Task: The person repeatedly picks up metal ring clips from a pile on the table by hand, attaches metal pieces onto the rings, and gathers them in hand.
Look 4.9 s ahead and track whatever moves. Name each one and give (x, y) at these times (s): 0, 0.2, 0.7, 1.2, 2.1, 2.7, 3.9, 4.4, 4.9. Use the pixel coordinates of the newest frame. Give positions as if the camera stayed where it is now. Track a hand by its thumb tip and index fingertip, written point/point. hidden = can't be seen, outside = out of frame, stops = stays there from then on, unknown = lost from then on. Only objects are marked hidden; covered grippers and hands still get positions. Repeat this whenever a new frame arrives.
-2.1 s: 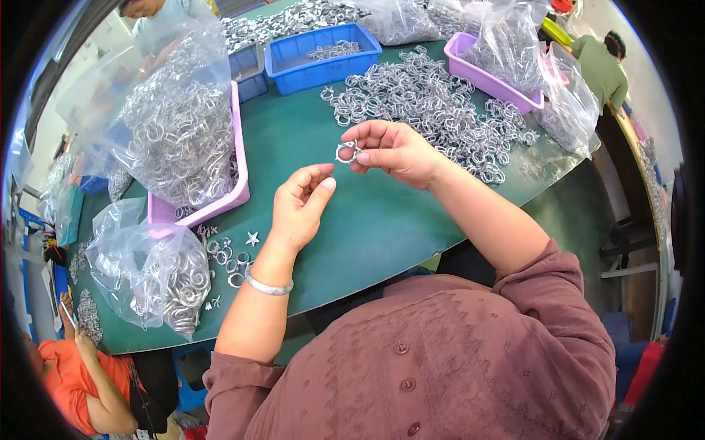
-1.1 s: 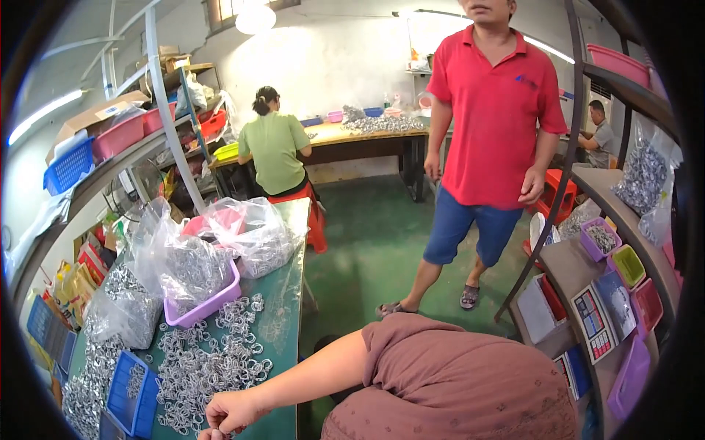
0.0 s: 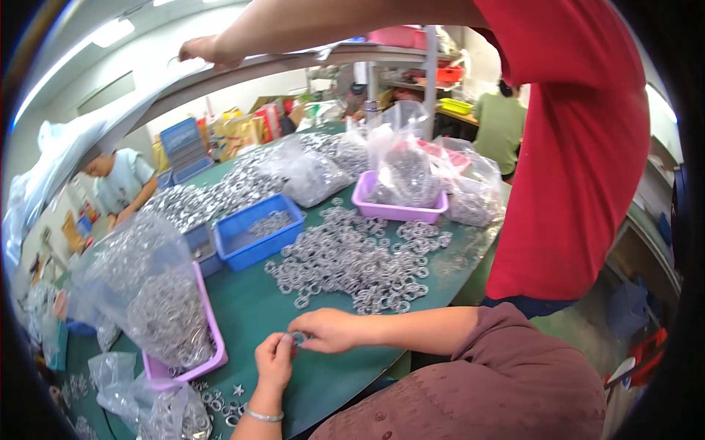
silver metal ring clip: (298, 338) (293, 336) (294, 338) (295, 338) (290, 337) (283, 336) (317, 306) stops
left hand: (288, 336)/(294, 342) (283, 335)/(293, 341) (283, 336)/(293, 345) (286, 337)/(292, 338) (280, 334)/(286, 337) (272, 332)/(278, 336) (305, 300)/(312, 303) (306, 307)/(313, 307) (306, 307)/(318, 305)
right hand: (304, 346)/(293, 332) (299, 345)/(288, 333) (301, 345)/(290, 334) (304, 345)/(292, 335) (321, 297)/(321, 308) (624, 389)/(561, 409) (462, 222)/(456, 235) (332, 315)/(320, 297) (333, 310)/(325, 299)

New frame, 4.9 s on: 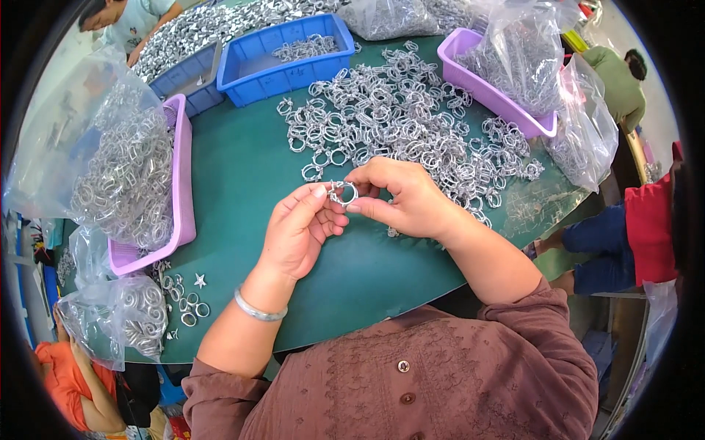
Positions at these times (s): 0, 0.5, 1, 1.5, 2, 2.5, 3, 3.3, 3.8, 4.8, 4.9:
silver metal ring clip: (344, 192) (343, 192) (340, 181) (346, 189) (347, 187) (345, 186) (305, 203) (297, 215) (306, 216) (307, 222) (306, 222)
left hand: (318, 187)/(338, 188) (317, 190)/(335, 185) (318, 181)/(331, 176) (323, 192)/(336, 183) (337, 200)/(325, 162) (335, 198)/(325, 163) (286, 187)/(309, 176) (283, 190)/(301, 182) (298, 189)/(316, 184) (301, 197)/(310, 189) (301, 197)/(310, 189)
right hand: (358, 206)/(351, 185) (359, 205)/(350, 181) (361, 193)/(348, 171) (365, 194)/(347, 176) (369, 194)/(352, 168) (369, 193)/(354, 159) (389, 154)/(390, 136) (380, 159)/(382, 148) (374, 157)/(377, 144) (366, 163)/(369, 137) (368, 159)/(373, 131)

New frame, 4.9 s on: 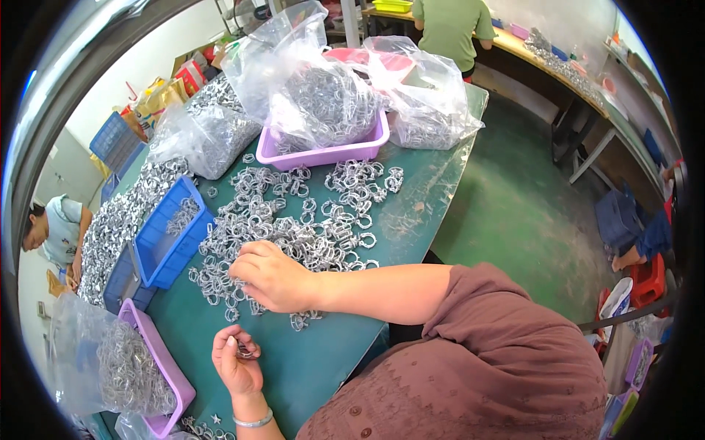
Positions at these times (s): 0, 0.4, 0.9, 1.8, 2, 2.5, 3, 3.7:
silver metal ring clip: hidden hidden hidden (226, 313) (233, 316) (237, 322) stops
left hand: (229, 337)/(233, 329) (228, 335)/(233, 326) (232, 335)/(237, 325) (222, 328)/(238, 325) (230, 327)/(244, 329) (224, 327)/(233, 317) stops
right hand: (248, 290)/(234, 274) (253, 283)/(231, 271) (254, 272)/(231, 260) (235, 320)/(207, 290) (241, 325)/(212, 295) (248, 327)/(213, 305) stops

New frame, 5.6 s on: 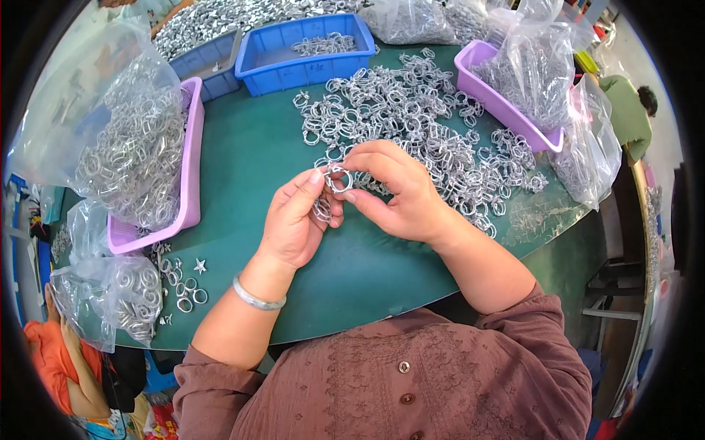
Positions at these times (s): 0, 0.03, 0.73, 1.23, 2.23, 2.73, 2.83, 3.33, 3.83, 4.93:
silver metal ring clip: (322, 208) (321, 208) (310, 202) (302, 198) (312, 208) (325, 223) (324, 224) (325, 226) (325, 229) (330, 230)
silver metal ring clip: (338, 179) (338, 179) (344, 179) (308, 165) (316, 189) (333, 206) (333, 208) (334, 210) (334, 212) (339, 214)
silver metal ring clip: hidden hidden hidden hidden (360, 128) (349, 170) (349, 175) (360, 185) (368, 183) (363, 187)
left hand: (314, 172)/(338, 173) (313, 172)/(338, 172) (337, 190)/(340, 160) (289, 169)/(306, 151) (312, 164)/(324, 155) (333, 175)/(343, 177) (337, 177)/(345, 181) (335, 182)/(343, 186) (333, 185)/(343, 186) (340, 188)/(348, 191)
right hand: (354, 193)/(353, 168) (354, 192)/(353, 167) (360, 189)/(357, 168) (405, 129)/(404, 108) (363, 127)/(365, 129) (360, 167)/(359, 176) (363, 172)/(354, 179) (363, 206)/(357, 175) (381, 194)/(366, 169) (381, 189)/(370, 177)

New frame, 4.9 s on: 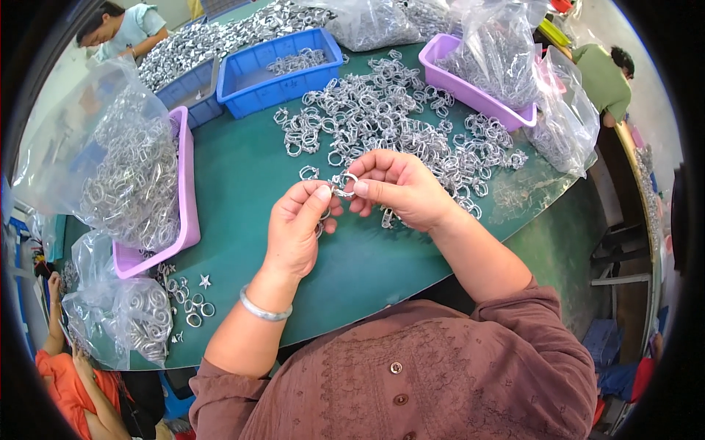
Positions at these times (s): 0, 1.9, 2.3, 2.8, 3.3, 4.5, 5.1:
silver metal ring clip: (319, 229) (338, 289) (351, 301) (346, 291) (347, 289) (346, 260) (338, 250)
silver metal ring clip: (326, 213) (341, 272) (352, 286) (346, 274) (348, 270) (347, 230) (341, 222)
silver metal ring clip: (344, 186) (349, 252) (358, 266) (353, 251) (356, 249) (353, 186) (342, 187)
left hand: (323, 189)/(332, 191) (337, 252)/(341, 236) (349, 263)/(352, 249) (343, 248)/(351, 235) (344, 246)/(352, 235) (307, 175)/(341, 190) (282, 167)/(336, 186)
right hand: (360, 184)/(349, 175) (595, 241)/(610, 175) (512, 312)/(523, 262) (437, 265)/(400, 229) unknown

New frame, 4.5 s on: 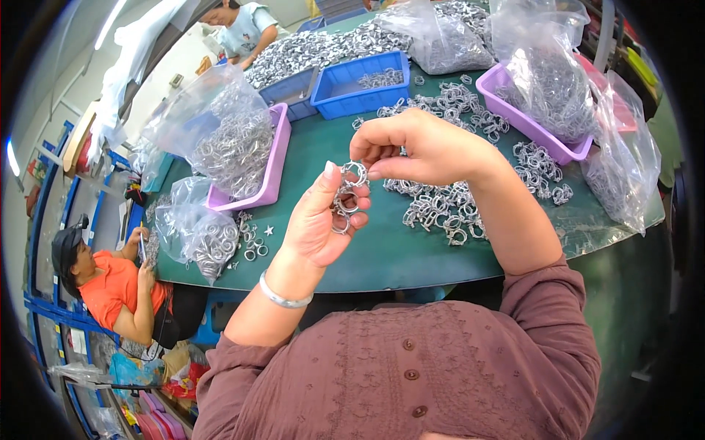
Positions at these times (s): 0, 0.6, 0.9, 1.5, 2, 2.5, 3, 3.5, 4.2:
silver metal ring clip: (352, 175) (350, 175) (348, 173) (349, 175) (355, 189) hidden hidden hidden hidden
left hand: (324, 163)/(350, 178) (315, 156)/(351, 176) (318, 155)/(351, 185) (327, 159)/(353, 194) (328, 160)/(363, 169) (168, 53)/(168, 49) (216, 112)/(212, 103) (337, 207)/(338, 189) (352, 197)/(360, 181)
right hand: (375, 173)/(365, 158) (371, 180)/(365, 163) (367, 176)/(369, 165) (360, 170)/(372, 170) (369, 181)/(359, 175) (375, 165)/(366, 151) (389, 176)/(379, 160) (360, 181)/(361, 177) (377, 184)/(373, 187)

